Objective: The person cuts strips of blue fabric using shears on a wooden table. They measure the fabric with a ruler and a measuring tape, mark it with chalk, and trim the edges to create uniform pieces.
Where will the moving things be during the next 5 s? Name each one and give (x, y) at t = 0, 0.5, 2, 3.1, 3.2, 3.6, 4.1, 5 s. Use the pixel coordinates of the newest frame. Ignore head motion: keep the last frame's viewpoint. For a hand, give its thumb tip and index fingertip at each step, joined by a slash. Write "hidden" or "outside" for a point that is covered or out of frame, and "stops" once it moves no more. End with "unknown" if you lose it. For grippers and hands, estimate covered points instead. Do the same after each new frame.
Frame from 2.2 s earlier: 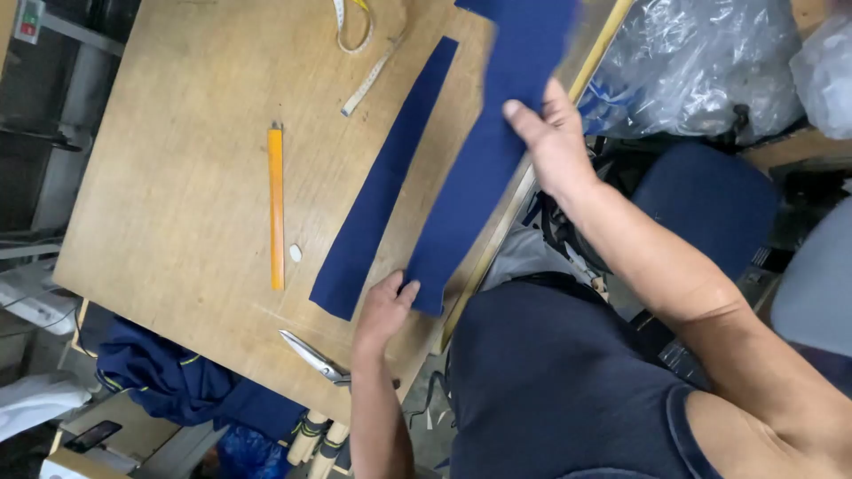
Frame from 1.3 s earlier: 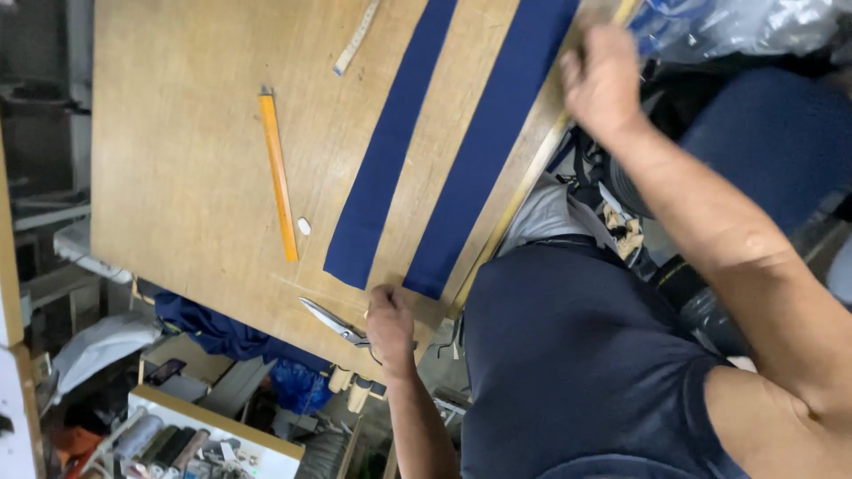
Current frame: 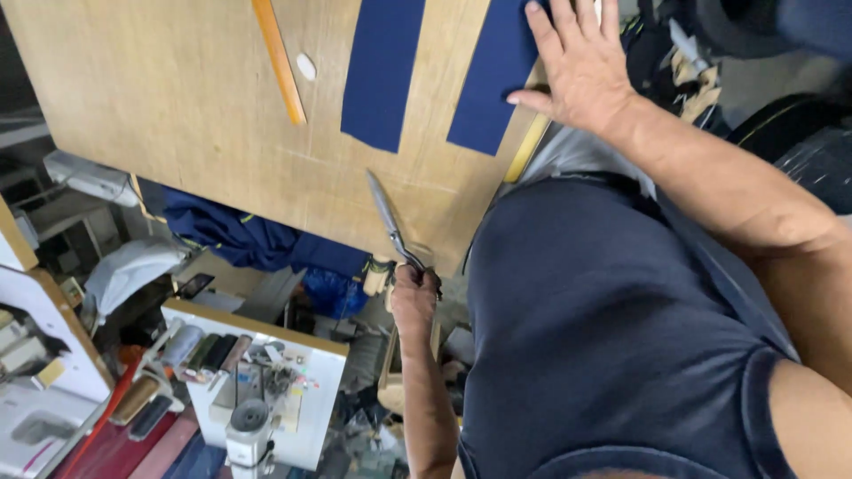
metal tailor's shears: (397, 239) (417, 223) (432, 200) (442, 172) (442, 170) (448, 156) (454, 140) (465, 103)
left hand: (427, 274)/(417, 279) (414, 269)/(405, 250) (424, 247)/(431, 233) (432, 223)/(446, 208) (434, 223)/(445, 208) (439, 208)/(451, 193) (446, 193)/(455, 179) (469, 164)/(463, 159)
right hand: (512, 100)/(533, 3) (503, 126)/(510, 30) (497, 133)/(510, 43) (498, 133)/(508, 40) (497, 132)/(509, 39) (496, 133)/(514, 39) (495, 133)/(515, 36) (494, 126)/(512, 39)

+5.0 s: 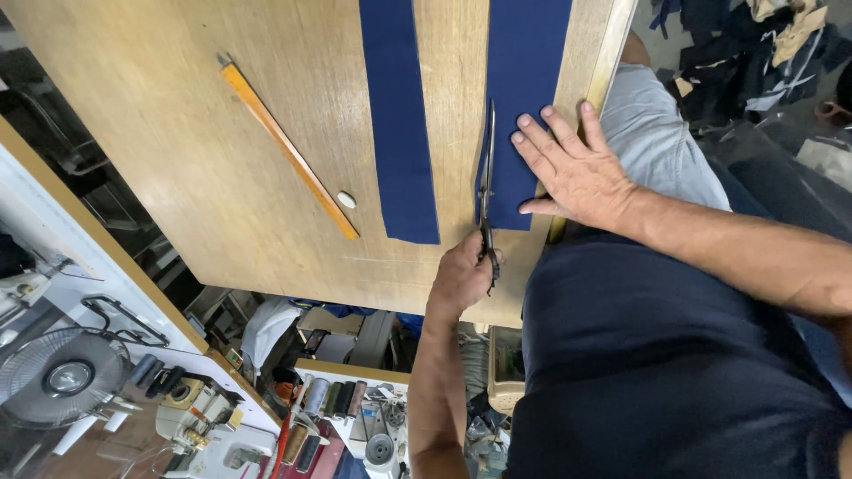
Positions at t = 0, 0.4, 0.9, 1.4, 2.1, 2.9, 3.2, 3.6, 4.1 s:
metal tailor's shears: (486, 194) (483, 188) (486, 172) (485, 153) (493, 106) (488, 76) (489, 43) (488, 14) outside
left hand: (503, 253)/(498, 241) (492, 247)/(497, 229) (493, 235)/(502, 216) (494, 214)/(502, 200) (512, 172)/(510, 158) (499, 147)/(509, 134) (498, 120)/(510, 106) (502, 91)/(509, 78) (497, 70)/(510, 60)
right hand: (518, 213)/(514, 135) (527, 133)/(547, 11) (530, 125)/(544, 3) (530, 126)/(544, 1) (528, 115)/(543, 0) outside outside outside outside

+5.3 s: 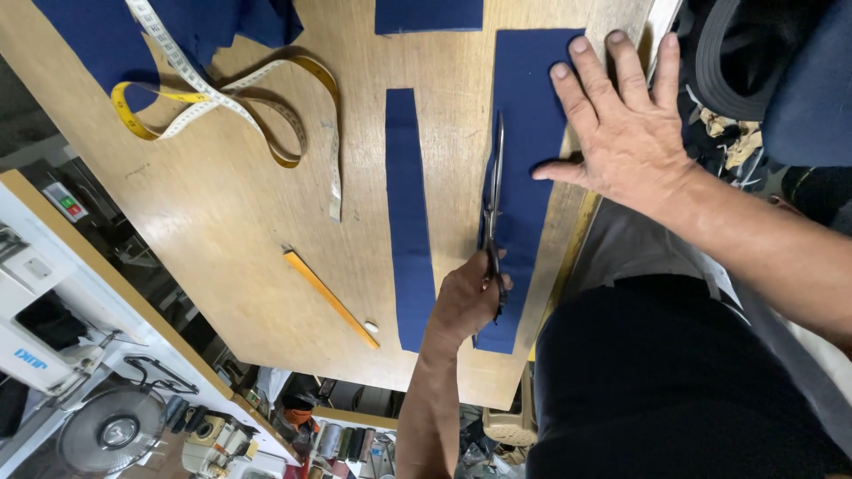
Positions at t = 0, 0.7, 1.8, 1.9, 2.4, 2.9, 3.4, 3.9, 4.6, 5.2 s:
metal tailor's shears: (493, 213) (491, 198) (495, 155) (495, 157) (404, 306) (432, 355) (441, 360) stops
orange ruler: (332, 299) (332, 299) (332, 299) (332, 299) (332, 299) (332, 299) (332, 299) (326, 278) (512, 371) (552, 333)
thin blue fabric offcut: (482, 220) (482, 220) (482, 220) (482, 220) (482, 220) (472, 289) (630, 247) (669, 254) hidden hidden
left hand: (499, 275)/(508, 257) (495, 259)/(507, 241) (497, 222)/(513, 212) (493, 223)/(513, 213) (444, 345)/(451, 334) (463, 370)/(461, 371) (420, 367)/(416, 369) (373, 310)/(362, 320) (590, 388)/(596, 387) (627, 349)/(642, 343)
right hand: (534, 182)/(558, 62) (534, 153)/(558, 25) (533, 154)/(560, 24) (533, 155)/(560, 22) (509, 145)/(499, 112) (537, 181)/(537, 192) (787, 258)/(801, 253) (746, 256)/(749, 235) (593, 273)/(554, 255) (591, 246)/(543, 235)

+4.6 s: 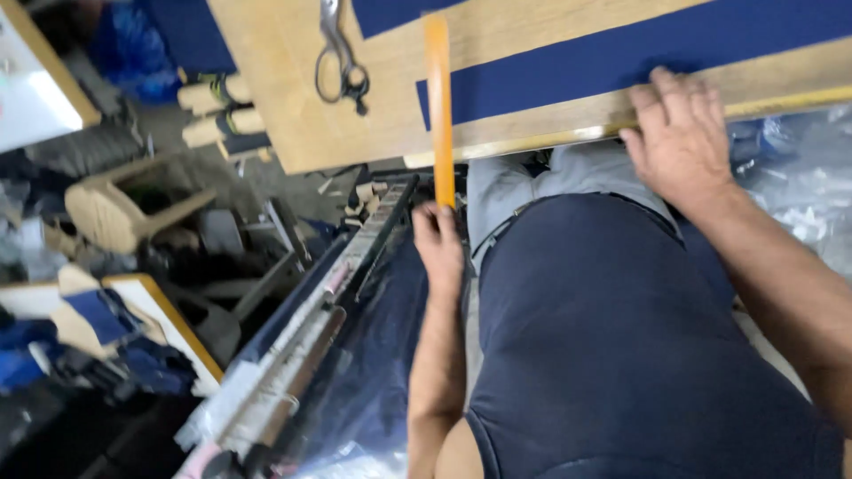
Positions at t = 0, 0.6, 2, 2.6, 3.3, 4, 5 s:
long straight blue fabric strip: (652, 51) (652, 51) (652, 51) (652, 41) (790, 18) (792, 18) outside
orange ruler: (441, 113) (459, 147) outside outside stops
left hand: (444, 207)/(442, 212) (473, 220)/(482, 228) (383, 34)/(383, 27) (440, 93)/(427, 95) (772, 45)/(758, 23) (690, 56)/(678, 33) outside
right hand: (622, 134)/(638, 88) (621, 126)/(638, 71) (651, 95)/(673, 55) outside outside outside unknown

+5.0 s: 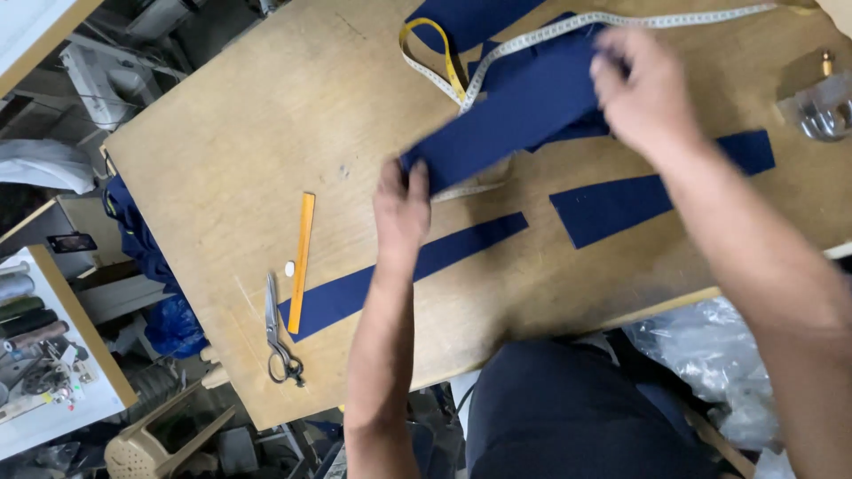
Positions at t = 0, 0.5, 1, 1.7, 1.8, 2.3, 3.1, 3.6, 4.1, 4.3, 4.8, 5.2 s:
long straight blue fabric strip: (506, 117) (471, 12) (426, 40) hidden hidden hidden hidden hidden hidden hidden hidden hidden
curved blue fabric piece with flared end: (659, 194) (659, 194) (659, 194) (659, 194) (659, 194) (659, 194) (637, 194) (623, 194) (529, 256) (510, 265) (516, 263) (506, 269)
white and yellow measuring tape: (469, 101) (469, 101) (469, 101) (509, 153) (517, 144) hidden hidden (474, 175) stops
crumpled blue fabric scraps: (566, 126) (566, 126) (566, 126) (573, 116) (536, 146) hidden hidden hidden hidden hidden hidden hidden
left hand: (418, 167)/(413, 178) (414, 205)/(404, 190) (429, 309)/(409, 292) (428, 313)/(409, 294) (429, 315)/(410, 297) (369, 346)/(357, 327) (295, 336)/(274, 311) (324, 334)/(312, 306) (448, 351)/(454, 324) (456, 355)/(461, 328) (449, 370)/(446, 338) (449, 369)/(442, 341)
right hand: (599, 66)/(596, 55) (514, 18)/outside unknown

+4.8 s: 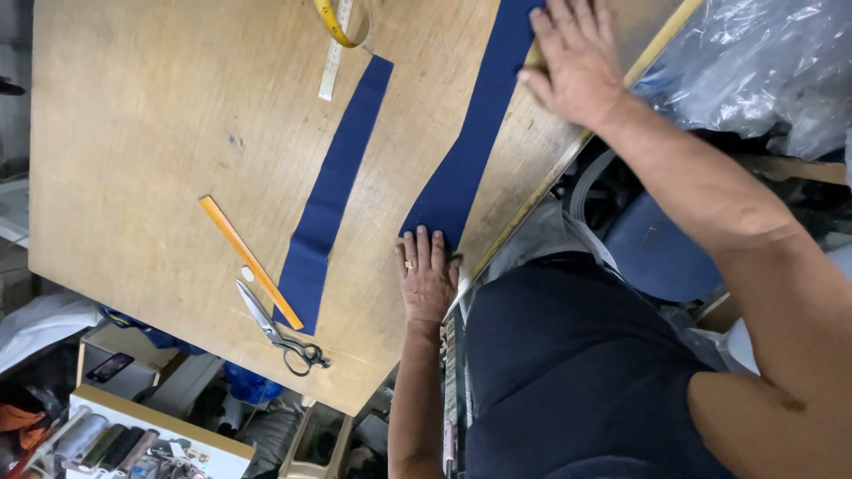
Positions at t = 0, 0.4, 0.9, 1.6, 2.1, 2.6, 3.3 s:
metal tailor's shears: (276, 335) (276, 335) (276, 335) (276, 335) (276, 335) (276, 335) (260, 355)
curved blue fabric piece with flared end: (479, 120) (474, 134) (474, 134) (446, 186) (467, 173) (450, 197) (416, 251)
left hand: (459, 258)/(438, 231) (459, 258)/(437, 236) (360, 338)/(333, 329) (413, 313)/(379, 286) (426, 284)/(425, 277) (409, 282)/(409, 271) (297, 355)/(273, 349)
right hand: (518, 68)/(533, 5) (512, 90)/(533, 15) (479, 240)/(479, 208) (401, 343)/(390, 335) unknown

